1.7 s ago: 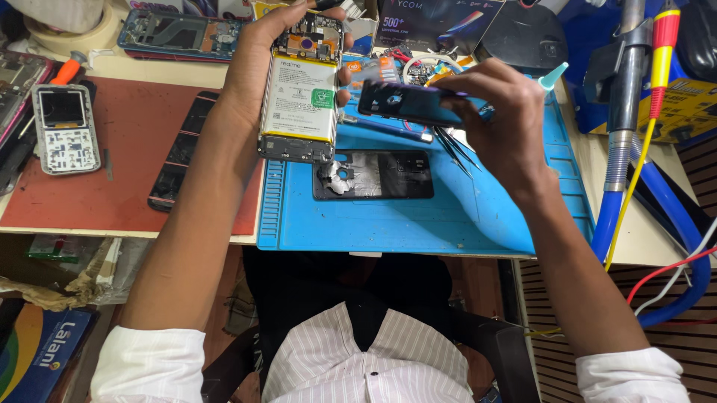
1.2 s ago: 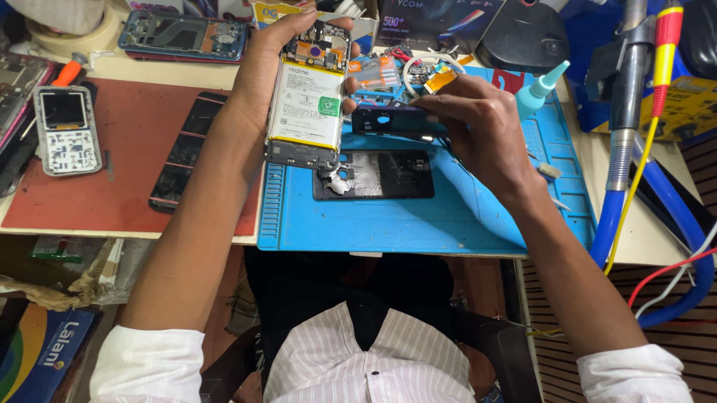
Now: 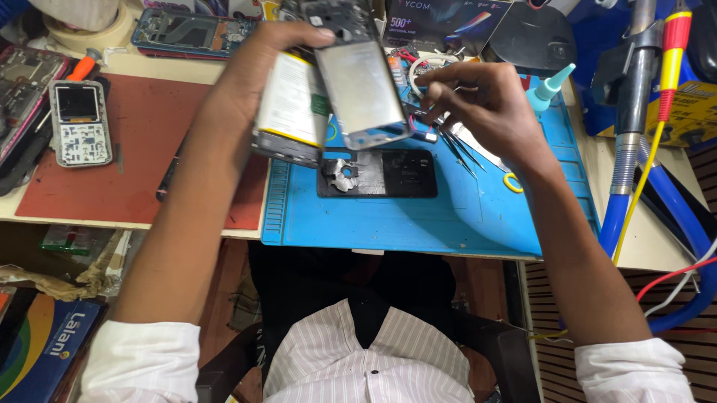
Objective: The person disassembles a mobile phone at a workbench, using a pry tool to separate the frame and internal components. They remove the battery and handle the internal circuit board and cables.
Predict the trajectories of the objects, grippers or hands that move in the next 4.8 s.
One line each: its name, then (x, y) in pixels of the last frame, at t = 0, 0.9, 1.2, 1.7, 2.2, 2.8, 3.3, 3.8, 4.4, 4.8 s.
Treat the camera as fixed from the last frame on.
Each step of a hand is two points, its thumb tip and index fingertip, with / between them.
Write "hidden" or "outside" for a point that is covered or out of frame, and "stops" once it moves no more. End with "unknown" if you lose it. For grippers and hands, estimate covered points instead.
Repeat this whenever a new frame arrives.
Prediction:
opened phone body with white battery: (291, 101) (183, 109) (188, 114) (203, 122) (223, 122) (231, 119) (248, 118) (261, 118) (272, 117) (305, 115)
black phone frame with silver plate: (356, 76) (245, 78) (251, 86) (265, 93) (285, 95) (297, 98) (314, 103) (326, 103) (335, 106) (361, 93)
small white bottle with red label: hidden (379, 53) (375, 67) (402, 69) (427, 70) hidden hidden hidden hidden hidden
blue-handled pry tool: (417, 133) (417, 133) (417, 133) (400, 126) hidden hidden (454, 148) (454, 148) (469, 140) (453, 136)
small orange and clear packet: (384, 73) (384, 73) (384, 73) (384, 73) (384, 73) (384, 73) (392, 69) (395, 62) (405, 54) (405, 54)
left hand: (324, 40)/(332, 38) (198, 45)/(212, 41) (203, 52)/(212, 51) (219, 58)/(227, 61) (246, 58)/(253, 63) (260, 59)/(269, 64) (282, 63)/(292, 63) (299, 60)/(307, 62) (307, 65)/(317, 63) (329, 65)/(336, 67)
right hand: (427, 90)/(418, 80) (393, 49)/(376, 18) (391, 61)/(381, 39) (398, 130)/(396, 109) (441, 87)/(440, 77) (412, 110)/(387, 87) (426, 98)/(395, 94) (415, 123)/(397, 86) (449, 101)/(414, 76) (422, 68)/(397, 68)

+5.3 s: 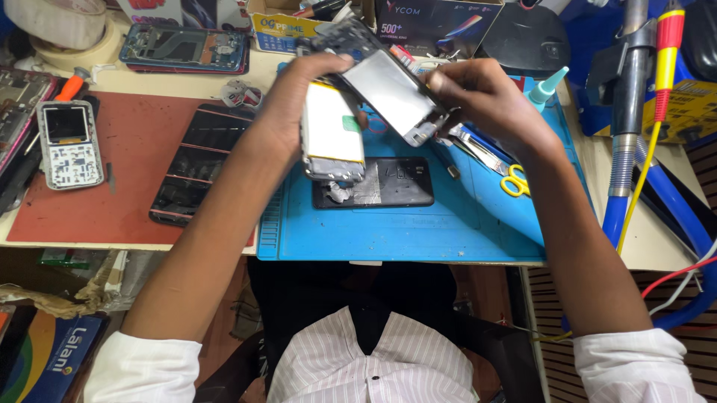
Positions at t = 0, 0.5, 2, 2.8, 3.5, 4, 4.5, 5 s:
opened phone body with white battery: (332, 119) (306, 110) (330, 139) (330, 132) (328, 128) (320, 109) (339, 129) (349, 140)
black phone frame with silver plate: (381, 83) (341, 81) (363, 120) (358, 110) (376, 108) (411, 126) (383, 178) (408, 181)
round purple fingerprint sensor with flex cable: hidden hidden hidden hidden hidden (318, 64) (346, 90) (356, 98)
left hand: (346, 61)/(355, 66) (301, 50)/(311, 48) (345, 89)/(349, 87) (327, 56)/(354, 64) (316, 44)/(353, 59) (243, 12)/(343, 22) (288, 23)/(377, 50) (323, 48)/(389, 55)
right hand: (429, 85)/(416, 85) (396, 171)/(384, 163) (392, 105)/(391, 99) (408, 109)/(405, 98) (418, 109)/(411, 98) (441, 112)/(436, 98) (407, 150)/(397, 139) (409, 138)/(400, 126)

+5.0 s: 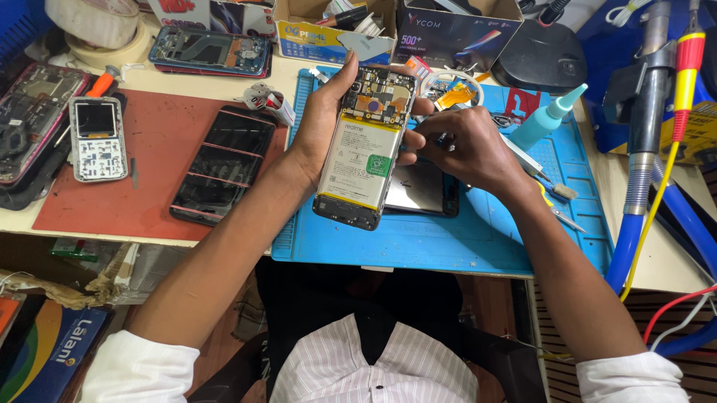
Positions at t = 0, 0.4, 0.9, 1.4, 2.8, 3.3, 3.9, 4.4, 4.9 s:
opened phone body with white battery: (365, 148) (367, 143) (374, 141) (399, 125) (401, 140) stops
round purple fingerprint sensor with flex cable: (374, 107) (369, 106) (378, 106) (401, 87) (407, 106) stops
left hand: (346, 58)/(409, 68) (333, 53)/(393, 64) (340, 55)/(405, 70) (361, 36)/(439, 63) (375, 58)/(432, 81) (377, 55)/(437, 84) (381, 59)/(435, 87) (371, 56)/(433, 82) (377, 59)/(432, 86)
right hand: (424, 148)/(415, 136) (414, 140)/(410, 130) (422, 130)/(420, 127) (442, 101)/(440, 95) (418, 124)/(426, 115) (419, 125)/(424, 114) (420, 128)/(429, 120) (423, 127)/(434, 113) (419, 130)/(425, 117)

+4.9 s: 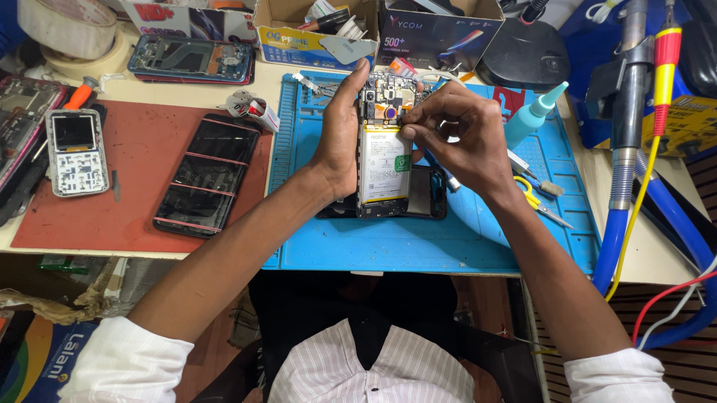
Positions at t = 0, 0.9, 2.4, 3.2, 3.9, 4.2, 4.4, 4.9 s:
round purple fingerprint sensor with flex cable: (391, 113) (395, 121) (406, 111) (405, 106) (413, 94) (418, 90) (414, 97) (397, 132)
left hand: (358, 63)/(414, 88) (360, 60)/(419, 87) (396, 113)/(422, 119) (391, 110)/(417, 111) (364, 64)/(414, 86) (332, 60)/(408, 83) (333, 62)/(401, 85) (338, 61)/(409, 87)
right hand: (404, 132)/(409, 119) (411, 129)/(402, 113) (412, 128)/(415, 120) (413, 114)/(415, 93) (440, 101)/(436, 106) (442, 98)/(437, 108) (438, 101)/(435, 109) (423, 133)/(419, 133)

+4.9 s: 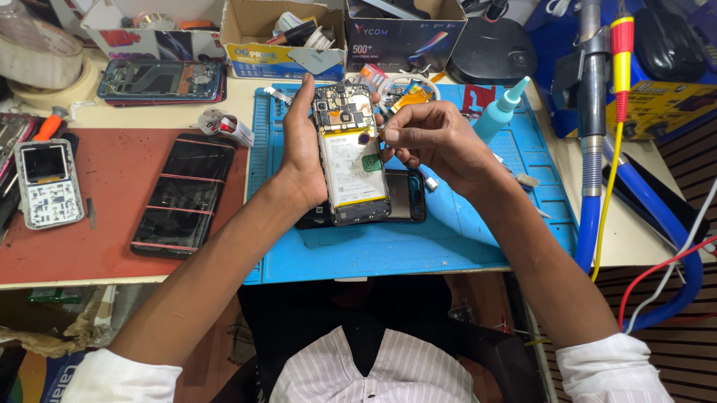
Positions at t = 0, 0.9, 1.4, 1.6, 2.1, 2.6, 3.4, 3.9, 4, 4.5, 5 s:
opened phone body with white battery: (351, 153) (353, 157) (355, 158) (357, 159) (356, 159) (305, 121) (317, 129) (330, 141) (337, 147) (356, 156) (365, 159)
round purple fingerprint sensor with flex cable: (366, 138) (365, 141) (366, 141) (367, 141) (367, 142) (381, 153) (378, 200) (378, 203) (378, 203) hidden hidden
left hand: (303, 72)/(375, 93) (312, 77)/(380, 97) (314, 74)/(384, 100) (314, 74)/(385, 100) (315, 73)/(384, 97) (239, 42)/(310, 62) (274, 66)/(318, 60) (291, 65)/(345, 68) (300, 66)/(356, 73) (324, 73)/(378, 79) (332, 77)/(385, 83)
right hand: (392, 137)/(388, 137) (391, 136)/(389, 138) (393, 135)/(389, 137) (395, 134)/(390, 138) (393, 136)/(389, 139) (407, 144)/(400, 147) (395, 196)/(390, 192) (414, 103)/(405, 105) (412, 101)/(402, 101) (390, 129)/(389, 114) (374, 144)/(379, 130)

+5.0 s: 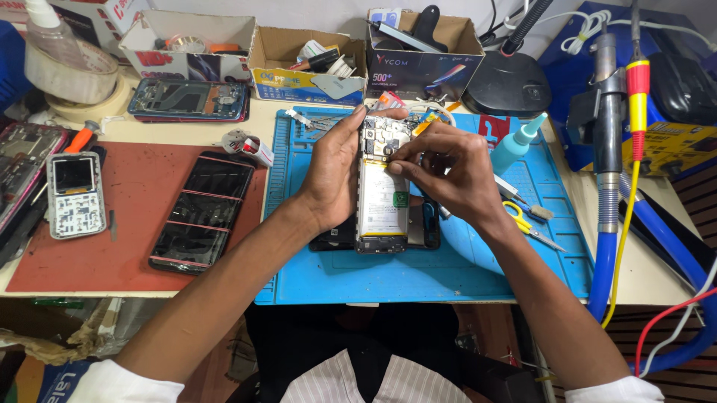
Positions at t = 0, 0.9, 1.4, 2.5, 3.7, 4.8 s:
left hand: (357, 107)/(406, 114) (358, 109)/(406, 119) (359, 112)/(411, 128) (356, 108)/(410, 124) (383, 142)/(396, 113) (372, 130)/(399, 111)

